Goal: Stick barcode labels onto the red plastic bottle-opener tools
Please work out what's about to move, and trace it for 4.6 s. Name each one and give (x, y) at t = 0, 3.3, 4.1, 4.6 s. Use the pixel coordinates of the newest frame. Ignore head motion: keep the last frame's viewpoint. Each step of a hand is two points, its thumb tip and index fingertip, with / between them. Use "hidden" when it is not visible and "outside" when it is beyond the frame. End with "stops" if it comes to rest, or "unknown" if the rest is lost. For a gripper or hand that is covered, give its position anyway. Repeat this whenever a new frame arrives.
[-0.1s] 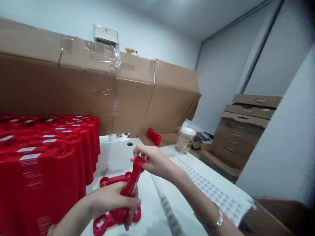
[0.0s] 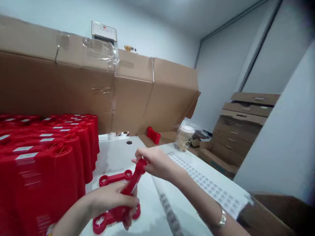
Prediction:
bunch of red plastic bottle openers: (132, 186) (136, 215) stops
narrow backing strip of barcode labels: (162, 197) (156, 191) (160, 171) (156, 175)
left hand: (139, 204)/(133, 204) (149, 220)/(146, 210) (150, 201)/(141, 191) (146, 181)/(143, 177)
right hand: (135, 160)/(142, 161) (155, 180)/(161, 190) (155, 163)/(150, 165) (148, 169)/(144, 170)

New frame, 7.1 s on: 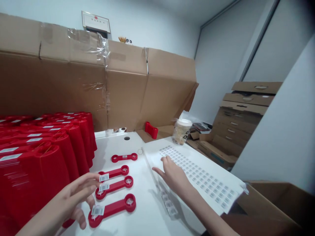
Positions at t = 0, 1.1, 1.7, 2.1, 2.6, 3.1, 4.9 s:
bunch of red plastic bottle openers: (113, 208) (117, 197) (63, 127) hidden hidden (60, 131) (98, 138)
narrow backing strip of barcode labels: (158, 182) (153, 172) stops
small white barcode label: (104, 177) (113, 156) (68, 148) (73, 142) (71, 142) (85, 134) (110, 139)
small white barcode label: (104, 187) hidden hidden (60, 195) (56, 199) (83, 163) hidden
small white barcode label: (98, 210) hidden hidden (54, 207) (52, 207) (80, 174) hidden
left hand: (100, 178)/(100, 175) (115, 189)/(117, 177) (66, 154)/(64, 141) (66, 134)/(70, 141) (63, 130)/(70, 145) (82, 129)/(68, 144) unknown
right hand: (151, 169)/(155, 169) (126, 211)/(126, 191) (115, 120)/(120, 134) (98, 125)/(104, 140) (96, 125)/(104, 141) (102, 124)/(108, 139) (133, 129)/(132, 134)

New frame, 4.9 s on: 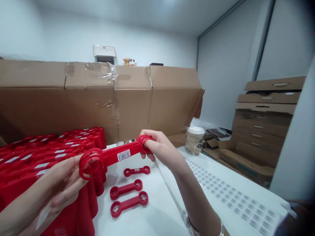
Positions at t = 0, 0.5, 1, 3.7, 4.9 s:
bunch of red plastic bottle openers: (118, 155) (124, 157) (132, 154) (123, 152) (118, 166)
small white barcode label: (124, 155) (131, 170) (148, 174) (137, 172) (128, 192)
small white barcode label: hidden hidden hidden (81, 160) (98, 164)
small white barcode label: hidden hidden (80, 210) (64, 231) (74, 215)
right hand: (143, 144)/(143, 149) (151, 153)/(148, 153) (148, 147)/(149, 149) (136, 149)/(135, 150) (127, 160)/(128, 162)

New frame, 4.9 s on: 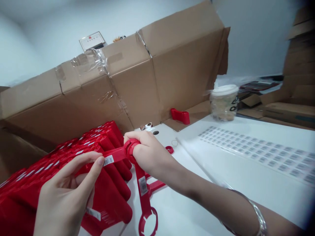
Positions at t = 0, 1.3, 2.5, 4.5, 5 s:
bunch of red plastic bottle openers: (125, 159) (127, 144) (122, 162) (119, 162) (137, 153)
small white barcode label: (143, 186) (151, 168) (142, 191) (163, 177) (162, 170)
small white barcode label: (108, 160) (100, 165) (102, 164) (124, 165) (152, 171)
small white barcode label: (94, 214) (82, 235) (90, 228) hidden hidden
left hand: (103, 161)/(95, 154) (88, 162)/(94, 156) (98, 160)/(102, 160) (74, 208)/(93, 169) unknown
right hand: (135, 150)/(136, 153) (141, 139)/(140, 138) (132, 153)/(131, 154) (141, 140)/(143, 144) (146, 134)/(149, 139)

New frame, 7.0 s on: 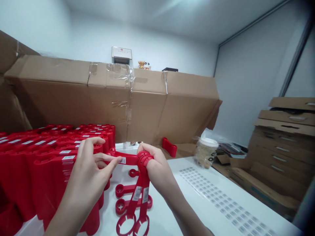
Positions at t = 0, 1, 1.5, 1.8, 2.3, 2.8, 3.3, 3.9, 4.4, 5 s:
bunch of red plastic bottle openers: (136, 170) (138, 161) (141, 165) (143, 166) (148, 178) (212, 145) (228, 146) (227, 147) (222, 147) (209, 148)
narrow backing strip of barcode labels: hidden hidden hidden hidden (183, 210) (183, 210) (183, 210) (189, 220) (186, 220) (173, 214)
small white barcode label: (145, 195) (151, 180) (154, 186) (160, 185) (169, 192) (223, 166) (232, 166) (234, 170) (230, 168) (220, 169)
small white barcode label: (137, 193) (143, 177) (148, 182) (152, 183) (162, 193) (215, 161) (225, 160) (227, 164) (223, 163) (213, 164)
small white barcode label: (122, 160) (127, 152) (128, 161) (133, 163) (152, 197) (208, 155) (218, 153) (219, 156) (215, 156) (205, 158)
left hand: (119, 152)/(106, 144) (105, 144)/(105, 143) (118, 150)/(113, 146) (105, 154)/(108, 144) unknown
right hand: (139, 156)/(144, 162) (145, 152)/(147, 154) (150, 152)/(152, 157) (153, 151)/(155, 155) (157, 161)/(160, 165) (229, 142)/(227, 142) (248, 145)/(248, 146) (247, 145)/(249, 149) (241, 146)/(244, 149) (228, 145)/(225, 147)

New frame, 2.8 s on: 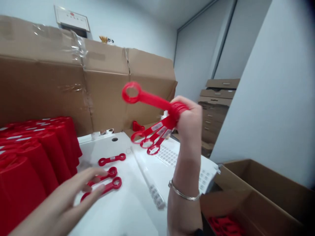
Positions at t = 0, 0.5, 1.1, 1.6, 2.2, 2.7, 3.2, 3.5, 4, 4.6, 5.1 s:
bunch of red plastic bottle openers: (160, 117) (173, 116) (172, 117) (168, 118) (158, 121) (158, 121) (155, 122) (147, 125) (118, 150) (104, 163) (104, 161)
narrow backing strip of barcode labels: (147, 177) (147, 177) (150, 182) (148, 182) (139, 182) (136, 175) (143, 185) (145, 186) (145, 186) hidden hidden
small white barcode label: (167, 134) (175, 132) (176, 134) (173, 134) (165, 137) (165, 137) (163, 137) (156, 139) (130, 163) (117, 177) (117, 175)
small white barcode label: (162, 131) (171, 129) (171, 131) (168, 131) (160, 134) (160, 135) (158, 135) (151, 137) (124, 164) (109, 179) (110, 176)
small white barcode label: (157, 127) (166, 124) (166, 126) (163, 127) (154, 131) (154, 131) (152, 132) (145, 134) (115, 166) (99, 182) (100, 180)
small white barcode label: hidden hidden hidden hidden hidden hidden hidden (140, 183) (93, 145) (80, 151) (77, 150)
small white barcode label: hidden hidden hidden hidden hidden hidden hidden hidden (63, 195) (44, 196) (34, 202)
left hand: (118, 188)/(117, 186) (150, 191)/(147, 190) (157, 190)/(153, 191) (153, 190)/(150, 190) (139, 191)/(135, 190) (140, 194)/(138, 188) (143, 201)/(140, 202) (140, 182)/(136, 189) (90, 144)/(87, 151) (74, 146)/(78, 152) (71, 145)/(76, 154)
right hand: (172, 112)/(170, 112) (186, 113)/(185, 113) (185, 112)/(185, 115) (181, 114)/(182, 116) (172, 115)/(168, 117) (170, 115)/(168, 118) (168, 115)/(165, 118) (157, 115)/(156, 119) (119, 134)/(122, 138) (105, 142)/(108, 146) (105, 141)/(107, 144)

